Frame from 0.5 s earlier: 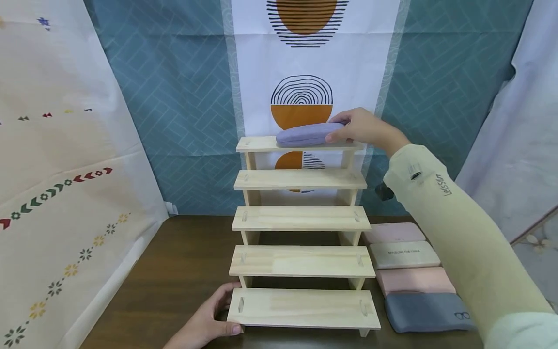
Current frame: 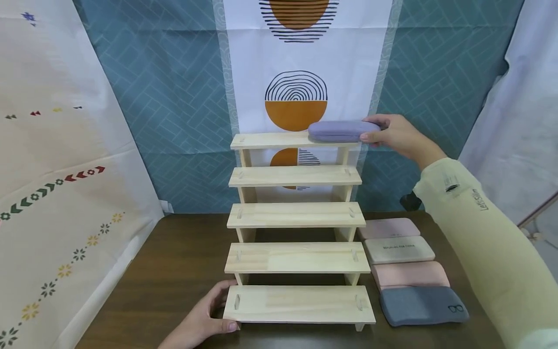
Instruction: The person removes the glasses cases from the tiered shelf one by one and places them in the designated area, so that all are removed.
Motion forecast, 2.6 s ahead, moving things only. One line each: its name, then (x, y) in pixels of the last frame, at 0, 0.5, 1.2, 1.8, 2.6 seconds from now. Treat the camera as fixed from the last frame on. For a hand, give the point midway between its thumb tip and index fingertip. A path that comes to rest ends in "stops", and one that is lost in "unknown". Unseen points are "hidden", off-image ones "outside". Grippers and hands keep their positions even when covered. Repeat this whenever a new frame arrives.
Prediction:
purple glasses case: (344, 131) (376, 135) (389, 181) (383, 203) (378, 209)
right hand: (358, 127) (390, 140) (401, 184) (395, 201) (390, 206)

